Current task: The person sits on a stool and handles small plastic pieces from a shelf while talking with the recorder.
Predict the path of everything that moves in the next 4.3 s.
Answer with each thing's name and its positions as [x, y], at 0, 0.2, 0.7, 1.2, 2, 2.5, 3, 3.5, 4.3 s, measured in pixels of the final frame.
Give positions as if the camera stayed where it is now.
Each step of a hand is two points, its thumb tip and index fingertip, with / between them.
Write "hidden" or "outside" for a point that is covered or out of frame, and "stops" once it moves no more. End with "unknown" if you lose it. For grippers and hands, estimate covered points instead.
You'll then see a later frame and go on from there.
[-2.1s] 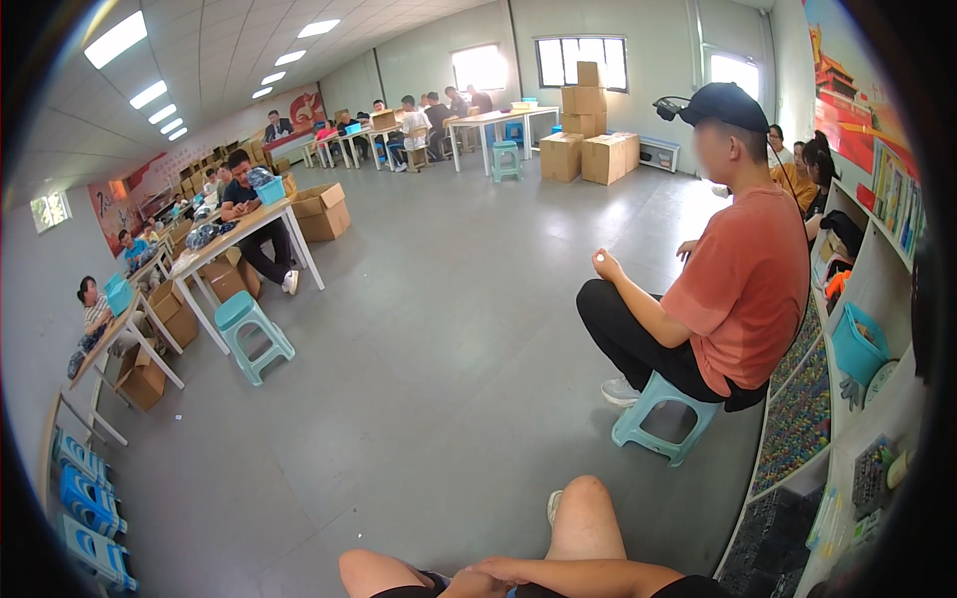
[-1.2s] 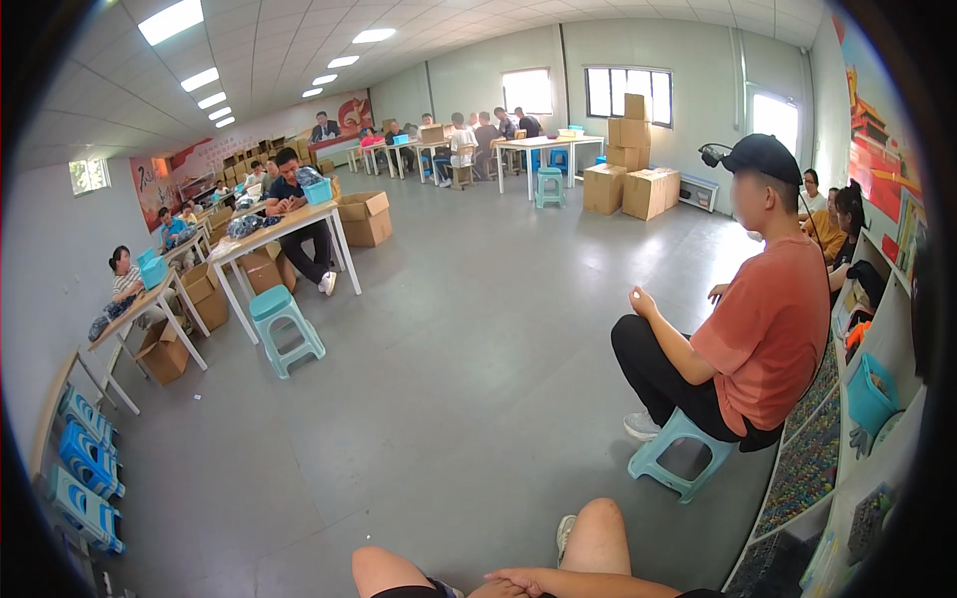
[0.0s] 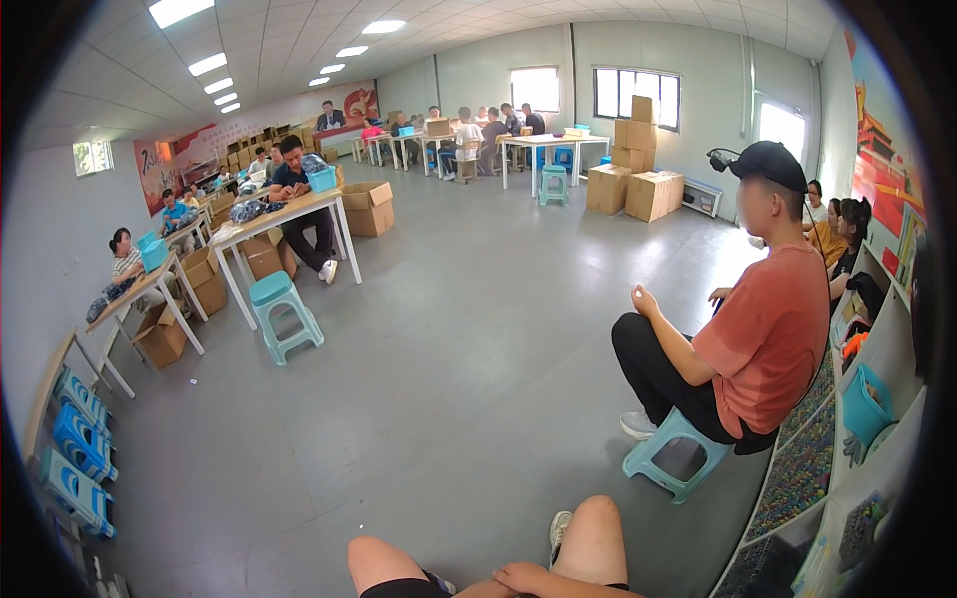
small blue and clear plastic pieces: hidden hidden [493, 586] [494, 573] [483, 567] [492, 563] [505, 573] [505, 581] [496, 574]
left hand: outside/[523, 592] [514, 596]/[515, 595] [486, 587]/[492, 579] [486, 560]/[495, 560] [476, 559]/[488, 560] [483, 561]/[488, 551] [515, 582]/[513, 566] [511, 594]/[507, 578] [510, 590]/[512, 576]
right hand: [494, 575]/[500, 579] [493, 582]/[499, 578] [492, 590]/[481, 583] [501, 585]/[494, 561] [499, 577]/[493, 558] [496, 571]/[492, 552] [493, 560]/[492, 554] [487, 568]/[492, 568] [492, 569]/[499, 572]

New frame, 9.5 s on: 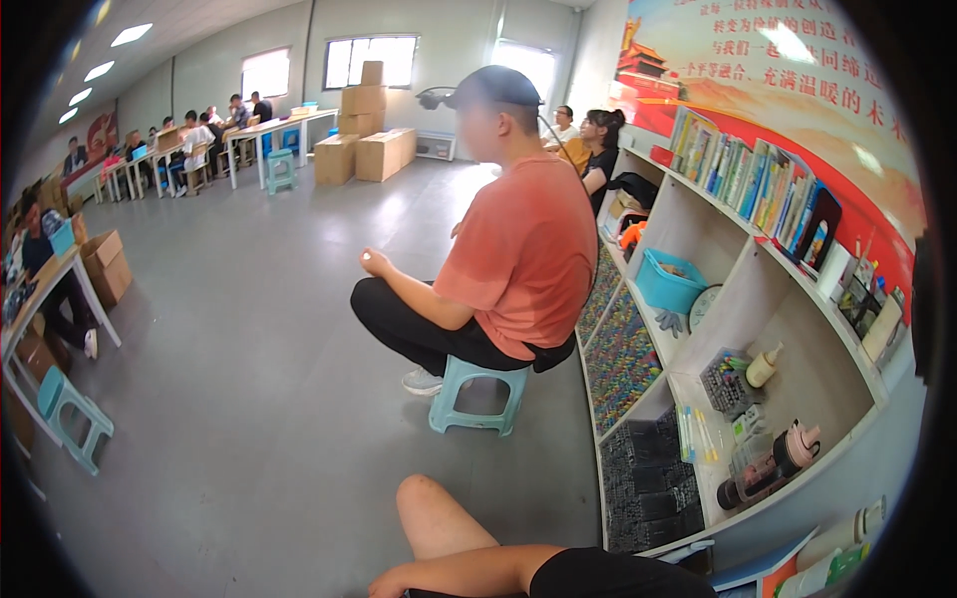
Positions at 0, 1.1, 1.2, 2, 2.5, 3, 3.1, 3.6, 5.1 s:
left hand: outside/[399, 597] outside outside outside outside outside/[369, 597] outside outside/[344, 591] outside/[368, 596]
right hand: outside [354, 589]/[360, 587] [354, 588]/[359, 587] [367, 586]/[368, 584] [387, 593]/[387, 588] outside/[362, 584] outside/[360, 594] outside outside

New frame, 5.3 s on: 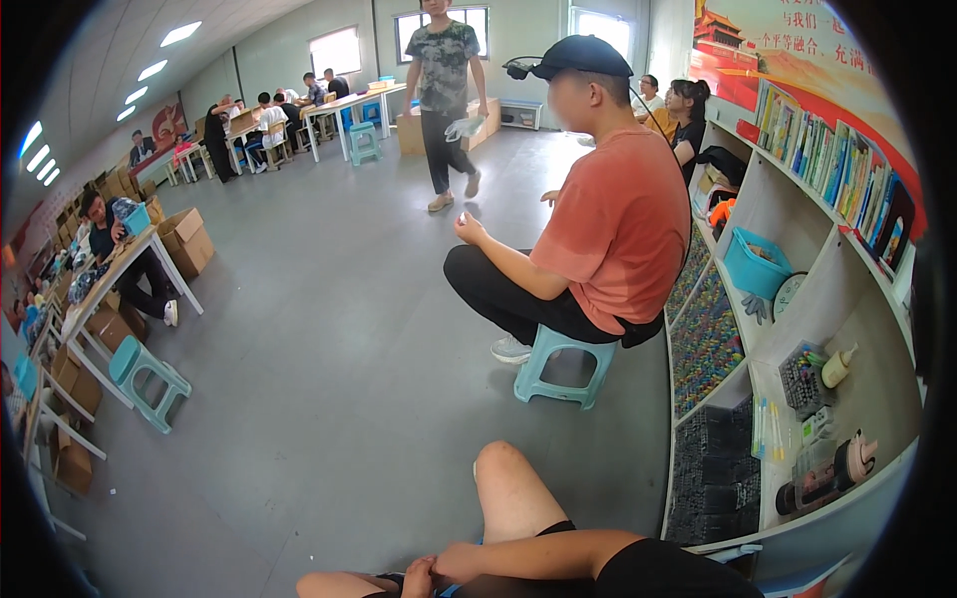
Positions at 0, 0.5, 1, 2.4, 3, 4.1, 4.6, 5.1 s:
left hand: [436, 566]/[433, 563] [425, 552]/[441, 552] [437, 556]/[455, 553] [464, 558]/[467, 560] [464, 557]/[468, 555] [451, 556]/[465, 554] [412, 559]/[424, 563] [420, 553]/[435, 550]
right hand: [451, 578]/[447, 574] [451, 574]/[428, 553] [448, 579]/[424, 556] [456, 575]/[452, 566] [461, 573]/[450, 561] [456, 575]/[436, 561] [443, 572]/[425, 562] [444, 570]/[426, 558]

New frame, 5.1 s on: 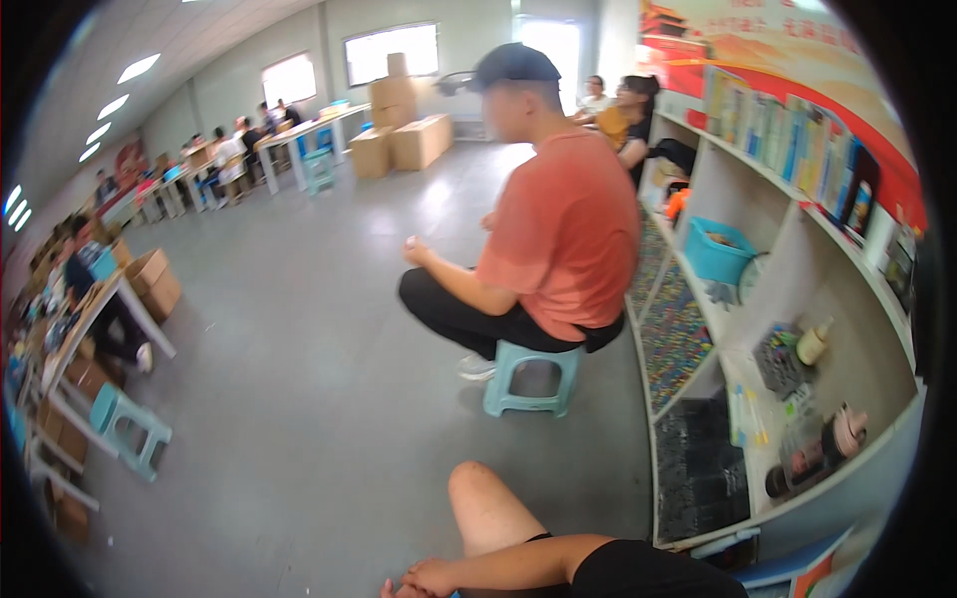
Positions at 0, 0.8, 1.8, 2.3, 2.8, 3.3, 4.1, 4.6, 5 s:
left hand: [403, 579]/[417, 575] [385, 581]/[403, 576] [400, 579]/[412, 566] [418, 580]/[413, 566] [424, 579]/[413, 572] [421, 579]/[413, 564] [433, 576]/[430, 562] stops
right hand: [430, 593]/[411, 583] [436, 587]/[428, 583] [438, 591]/[434, 585] [443, 592]/[439, 586] [440, 583]/[425, 567] [434, 583]/[414, 559] stops

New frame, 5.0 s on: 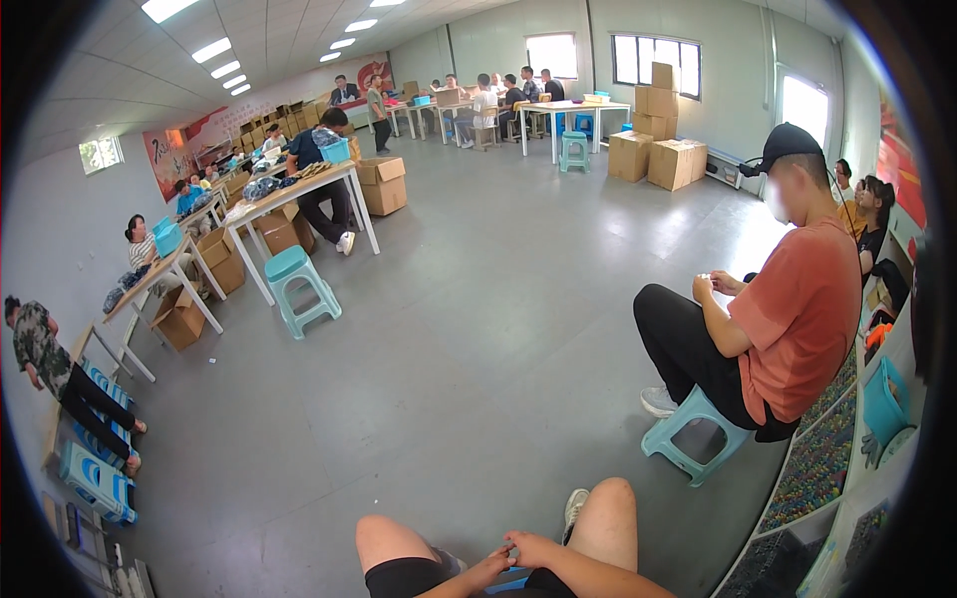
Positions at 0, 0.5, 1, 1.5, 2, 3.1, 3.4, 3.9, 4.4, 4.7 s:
small blue and clear plastic pieces: [513, 552] [512, 554] [509, 553] [504, 557] [506, 560] [508, 560] [507, 562] [504, 570] hidden hidden
left hand: [514, 558]/[512, 546] [511, 558]/[512, 547] [508, 558]/[508, 549] [500, 557]/[503, 550] [504, 563]/[508, 566] [507, 571]/[515, 568] stops
right hand: [509, 560]/[506, 538] [509, 562]/[505, 540] [504, 562]/[504, 542] [501, 566]/[501, 550] [507, 566]/[504, 552] [505, 569]/[502, 558] [505, 570]/[500, 556] [505, 574]/[506, 566] stops

